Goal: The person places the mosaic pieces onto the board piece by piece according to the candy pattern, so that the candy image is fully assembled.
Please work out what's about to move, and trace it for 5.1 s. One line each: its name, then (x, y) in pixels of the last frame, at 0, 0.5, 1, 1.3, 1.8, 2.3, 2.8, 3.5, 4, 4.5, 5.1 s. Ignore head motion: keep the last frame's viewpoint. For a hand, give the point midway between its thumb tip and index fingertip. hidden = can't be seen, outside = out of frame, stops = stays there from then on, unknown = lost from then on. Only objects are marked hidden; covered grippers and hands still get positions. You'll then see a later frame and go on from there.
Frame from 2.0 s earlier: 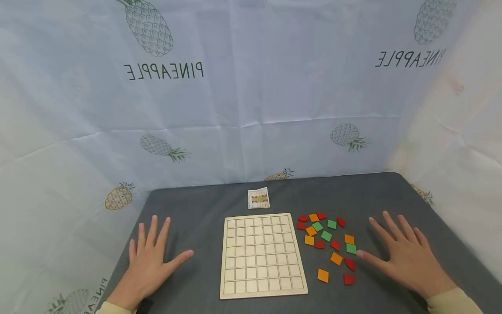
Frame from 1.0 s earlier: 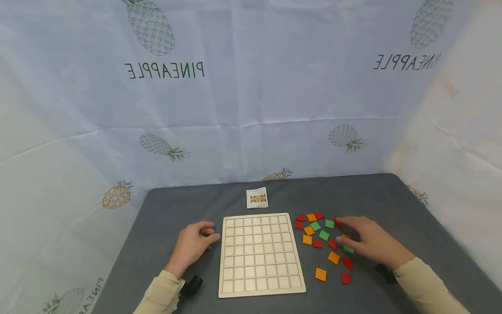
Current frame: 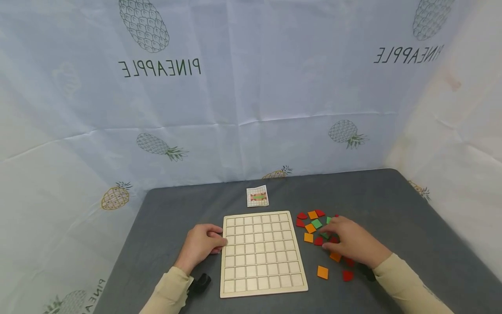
red quarter-circle tile: (318, 242) (319, 242) (316, 236) (296, 230) (289, 233) stops
right hand: (323, 245) (320, 247) (316, 242) (297, 235) (289, 239) (288, 239) (288, 240) (309, 241) (312, 243) (311, 245) (305, 245)

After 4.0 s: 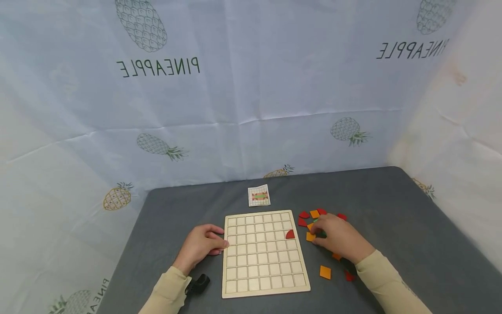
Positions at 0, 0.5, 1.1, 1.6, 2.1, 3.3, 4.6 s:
orange square tile: (311, 236) (310, 239) (305, 240) (293, 243) stops
right hand: (314, 242) (313, 245) (307, 245) (295, 249) (292, 250) (306, 238) (345, 224)

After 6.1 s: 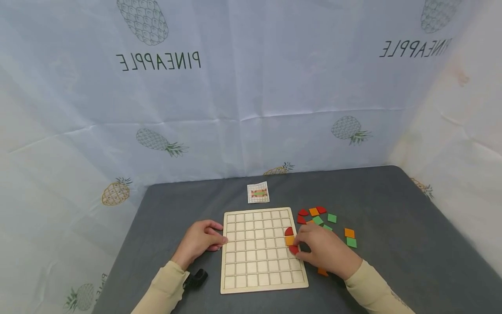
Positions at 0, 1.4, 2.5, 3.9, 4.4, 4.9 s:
right hand: (296, 257) (294, 256) (343, 227) (303, 224) (299, 222) (299, 224)

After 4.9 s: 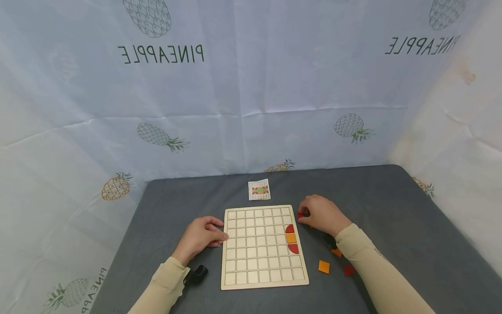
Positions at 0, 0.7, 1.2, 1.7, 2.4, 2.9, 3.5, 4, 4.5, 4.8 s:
red quarter-circle tile: (301, 215) (302, 214) (282, 226) (279, 228) stops
right hand: (300, 222) (300, 220) (281, 232) (277, 234) (278, 235) (323, 231) (359, 249) (354, 249) (350, 248) (345, 245)

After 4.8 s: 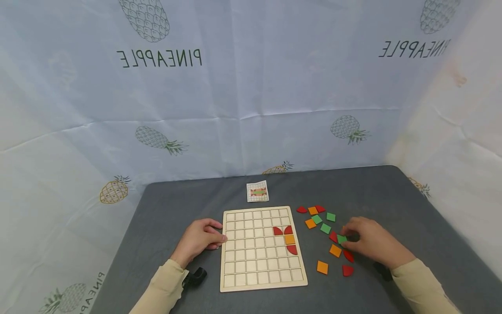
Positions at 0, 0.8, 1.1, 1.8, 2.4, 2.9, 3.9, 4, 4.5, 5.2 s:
green square tile: (342, 239) (285, 239) (282, 238) stops
right hand: (343, 245) (285, 244) (281, 244) (280, 245) (279, 245) (312, 239) (344, 247) (341, 245) (333, 243) (332, 245)

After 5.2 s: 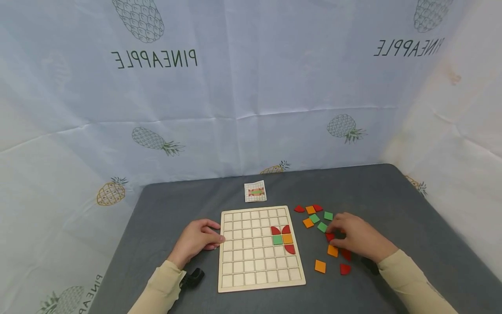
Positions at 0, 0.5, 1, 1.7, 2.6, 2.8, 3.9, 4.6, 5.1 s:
red quarter-circle tile: (330, 236) (328, 237) (289, 241) (279, 250) stops
green square tile: (329, 215) (329, 215) (329, 215) (329, 215) (329, 215) (329, 215) (329, 215) (308, 220) (277, 232)
right hand: (330, 244) (327, 243) (289, 248) (279, 256) (287, 244) (302, 226) (332, 220) (312, 224) (279, 237)

